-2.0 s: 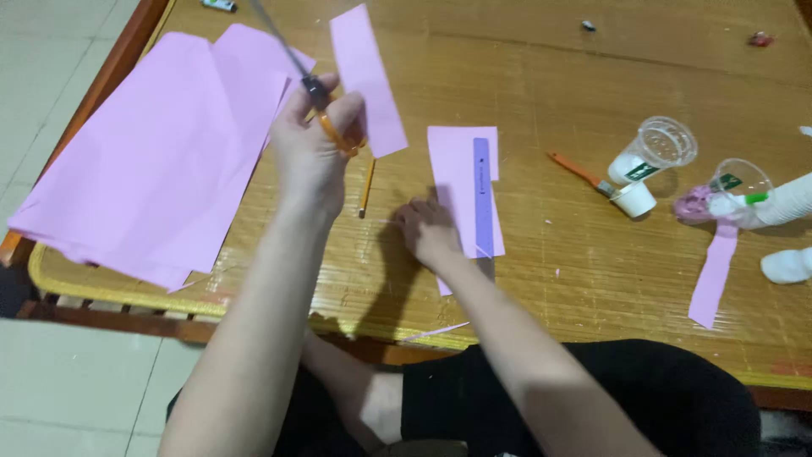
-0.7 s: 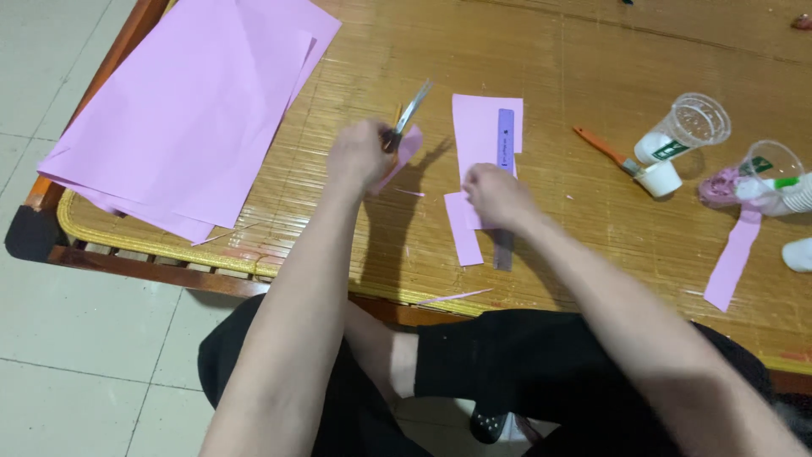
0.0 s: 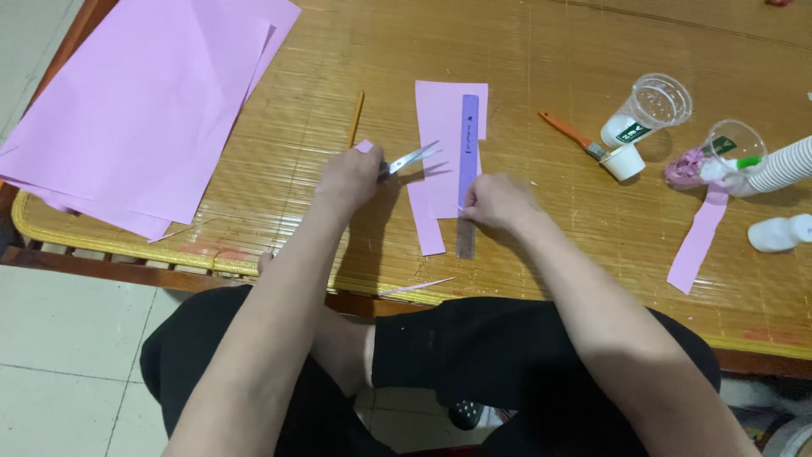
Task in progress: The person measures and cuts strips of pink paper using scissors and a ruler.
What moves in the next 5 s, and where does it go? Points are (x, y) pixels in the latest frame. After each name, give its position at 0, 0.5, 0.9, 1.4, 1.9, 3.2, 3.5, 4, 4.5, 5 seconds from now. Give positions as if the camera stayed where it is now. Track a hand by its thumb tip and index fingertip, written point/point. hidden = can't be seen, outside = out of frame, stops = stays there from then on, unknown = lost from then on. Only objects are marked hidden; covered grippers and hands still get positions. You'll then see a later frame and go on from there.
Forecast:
orange-handled scissors: (387, 169) (386, 166) (361, 143) (408, 178) (433, 153) (330, 141) (328, 137) (326, 160) stops
short thin pink paper sliver: (369, 188) (369, 188) (369, 188) (369, 188) (369, 188) (369, 188) (369, 188) (369, 188) (407, 195) hidden
left hand: (380, 173)/(374, 163) (381, 176)/(373, 162) (372, 169)/(359, 158) (386, 181)/(378, 176) (425, 186)/(423, 169) (320, 151)/(319, 150) (321, 158)/(323, 155) (392, 200)/(388, 187) (393, 194)/(384, 194) (388, 205)/(382, 203)
right hand: (464, 218)/(470, 209) (462, 203)/(468, 206) (459, 210)/(462, 211) (448, 223)/(459, 220) (458, 181)/(458, 186) (410, 202)/(405, 191) (409, 190)/(407, 187) (479, 156)/(481, 154) (420, 304)/(414, 281) (415, 286)/(407, 285)

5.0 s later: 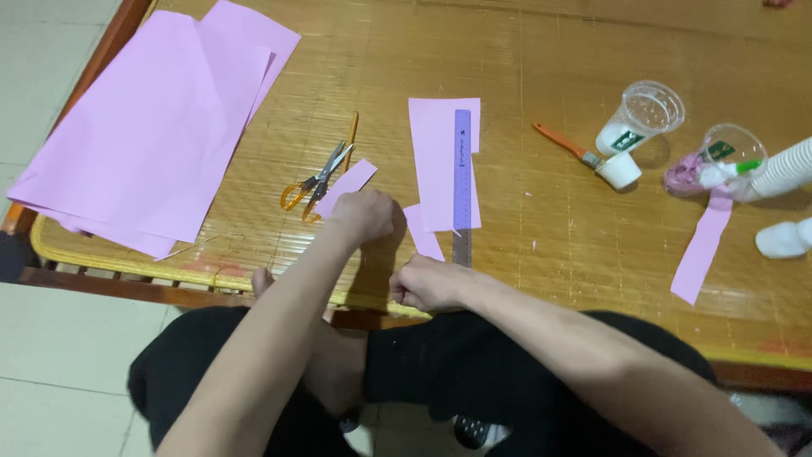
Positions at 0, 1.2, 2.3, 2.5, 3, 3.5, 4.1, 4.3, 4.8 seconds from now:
long thin pink paper sliver: hidden (442, 154) (444, 164) (442, 164) (455, 157) (460, 151) (431, 130) (421, 122) (423, 131)
short thin pink paper sliver: hidden (441, 148) (451, 141) (458, 142) (458, 131) (459, 138) stops
left hand: (384, 219)/(379, 217) (444, 161)/(435, 136) (445, 147)/(446, 140) (444, 149)/(444, 140) (443, 142)/(451, 135) (456, 170)/(459, 132) (447, 147)/(446, 143) (442, 143)/(444, 149) (448, 160)/(444, 176)
right hand: (412, 300)/(404, 300) (459, 155)/(462, 143) (466, 138)/(476, 119) (457, 147)/(471, 119) (470, 142)/(481, 117) (474, 141)/(483, 119) (465, 147)/(475, 126) (458, 155)/(461, 127) (454, 166)/(458, 145)

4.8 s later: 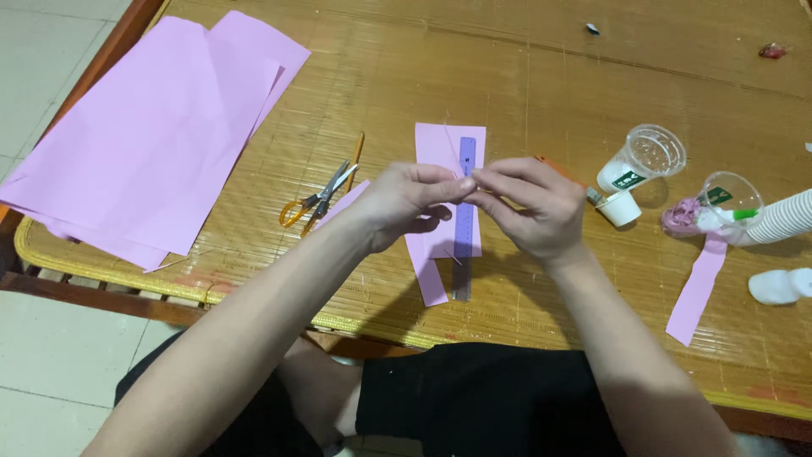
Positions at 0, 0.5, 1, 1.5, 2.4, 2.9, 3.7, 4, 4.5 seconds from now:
long thin pink paper sliver: (455, 155) (455, 189) (507, 149) (511, 152) (505, 145) (486, 180) (492, 161) (497, 149) (490, 183)
short thin pink paper sliver: (482, 166) (484, 164) (487, 161) (489, 151) (480, 173) (477, 182) (472, 195) (487, 182) (490, 188)
left hand: (469, 183)/(462, 197) (463, 205)/(454, 214) (473, 177)/(476, 175) (475, 175)/(476, 155) (470, 174)/(454, 152) (474, 208)/(481, 194) (469, 189)/(458, 162) (467, 189)/(466, 159) (471, 193)/(467, 171)
right hand: (474, 189)/(481, 169) (463, 213)/(473, 192) (484, 183)/(495, 176) (486, 185)/(497, 176) (487, 175)/(496, 172) (491, 178)/(491, 173) (474, 206)/(477, 189) (478, 201)/(484, 186) (492, 197)/(502, 174)

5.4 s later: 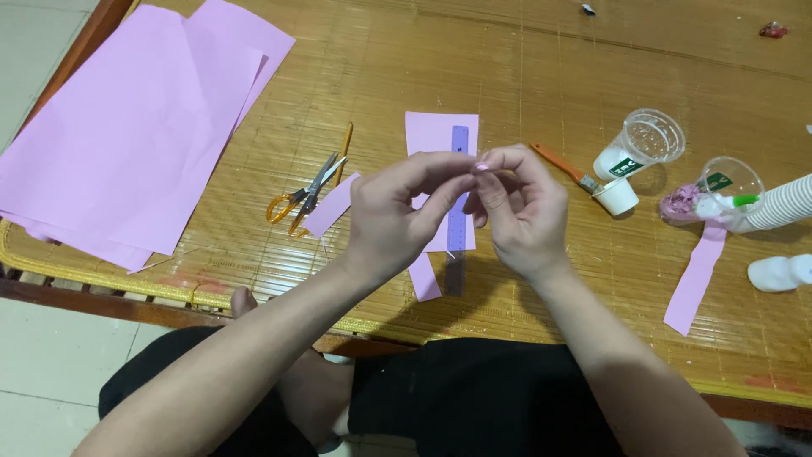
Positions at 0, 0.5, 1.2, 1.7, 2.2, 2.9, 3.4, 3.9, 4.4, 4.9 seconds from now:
orange-handled scissors: (310, 192) (310, 192) (310, 192) (310, 192) (310, 192) (310, 192) (310, 192) (310, 185) (299, 191) (280, 154)
wider pink paper strip: (331, 206) (331, 206) (331, 206) (331, 206) (331, 206) (331, 206) (331, 206) (331, 206) (323, 207) (369, 180)
long thin pink paper sliver: (482, 166) (477, 171) (544, 136) (583, 116) (549, 134) (511, 167) hidden hidden hidden hidden
short thin pink paper sliver: (482, 166) (477, 171) (544, 136) (583, 116) (549, 134) (511, 167) hidden hidden hidden hidden
left hand: (464, 182)/(469, 158) (466, 185)/(467, 162) (498, 159)/(497, 150) (571, 130)/(586, 116) (540, 139)/(530, 144) (508, 173)/(505, 163) (447, 205)/(446, 172) (317, 209)/(300, 197) (311, 220)/(296, 214) (295, 171)/(279, 169)
right hand: (480, 178)/(480, 173) (481, 175)/(485, 173) (513, 149)/(524, 129) (581, 122)/(559, 126) (564, 129)/(535, 139) (520, 152)/(507, 151) (773, 131)/(787, 146) (422, 206)/(432, 179) (328, 214)/(348, 188) (387, 188)/(387, 178)

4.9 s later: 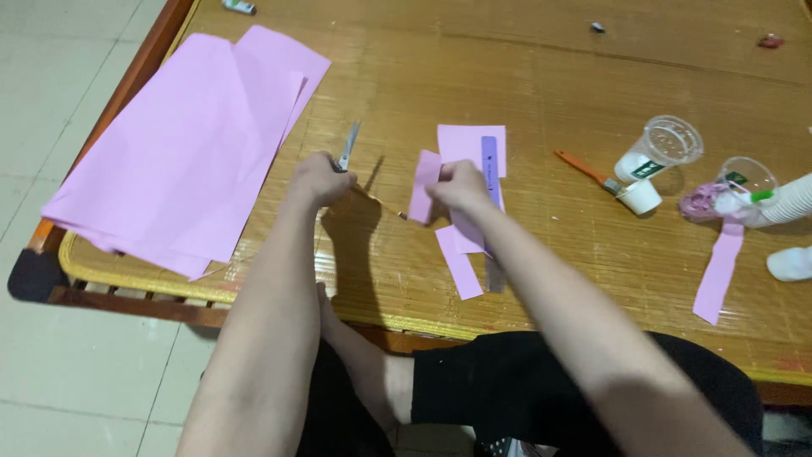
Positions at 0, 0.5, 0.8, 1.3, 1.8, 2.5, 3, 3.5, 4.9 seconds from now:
orange-handled scissors: (343, 164) (508, 152) (540, 123) (512, 91) (651, 189) (588, 131) (595, 139) (604, 146) (576, 148)
wider pink paper strip: (424, 187) (581, 152) (567, 164) (574, 121) (615, 178) (626, 141) (599, 120) (595, 135) (610, 129)
left hand: (353, 179)/(336, 178) (488, 174)/(474, 159) (496, 146)/(494, 136) (477, 124)/(449, 119) (568, 242)/(557, 233) (517, 167)/(524, 166) (524, 184)/(514, 144) (537, 199)/(526, 158) (530, 187)/(513, 152)
right hand: (434, 195)/(433, 185) (627, 141)/(570, 143) (537, 187)/(545, 150) (553, 195)/(552, 170) (572, 160)/(556, 170) (635, 123)/(616, 124) (541, 186)/(550, 158) (528, 197)/(558, 122) (541, 171)/(592, 100)

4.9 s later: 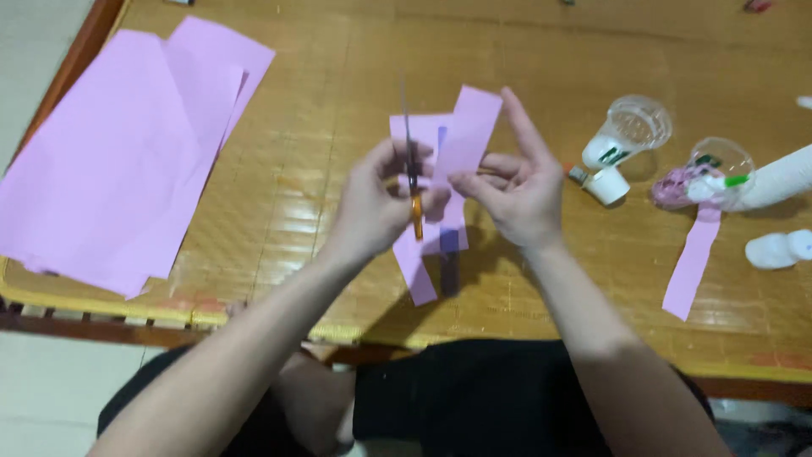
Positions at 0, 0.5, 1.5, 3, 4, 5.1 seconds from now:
orange-handled scissors: (412, 171) (344, 140) (408, 185) (376, 176) (334, 127) (362, 135)
wider pink paper strip: (466, 142) (339, 157) (322, 217) (322, 217) (322, 217) hidden
notched pink paper sheet: (426, 175) (426, 175) (420, 179) (435, 172) (400, 74) (419, 172)
left hand: (447, 194)/(431, 155) (336, 158)/(340, 135) (431, 215)/(403, 197) (384, 218)/(385, 187) (378, 149)/(354, 124) (401, 152)/(385, 125)
right hand: (458, 176)/(511, 92) (422, 255)/(421, 227) (448, 242)/(460, 208) (484, 152)/(490, 133) (447, 192)/(452, 144) (462, 137)/(471, 128)

